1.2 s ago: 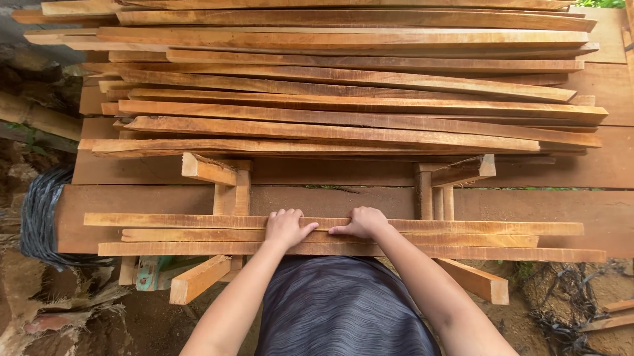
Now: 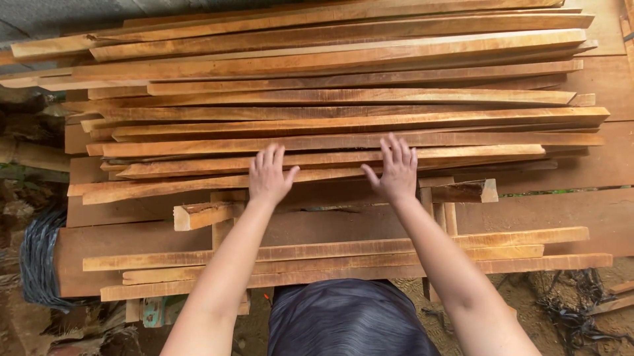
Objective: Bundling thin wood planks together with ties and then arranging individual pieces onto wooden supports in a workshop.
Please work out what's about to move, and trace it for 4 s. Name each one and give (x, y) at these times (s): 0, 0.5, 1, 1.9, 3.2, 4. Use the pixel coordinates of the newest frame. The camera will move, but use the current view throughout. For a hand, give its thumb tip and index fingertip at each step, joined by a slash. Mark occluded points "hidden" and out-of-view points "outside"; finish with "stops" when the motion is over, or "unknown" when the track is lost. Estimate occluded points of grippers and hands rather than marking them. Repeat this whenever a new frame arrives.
long orange-brown wood plank: (330, 61) (330, 61) (330, 61) (330, 115) (324, 146) (339, 254)
left hand: (297, 167)/(282, 146) (295, 167)/(279, 149) (287, 132)/(278, 130) (280, 97)/(272, 91) (280, 161)/(272, 145) (300, 267)/(293, 251)
right hand: (364, 165)/(382, 139) (363, 163)/(381, 141) (375, 122)/(385, 119) (383, 91)/(389, 80) (372, 155)/(387, 137) (362, 262)/(366, 246)

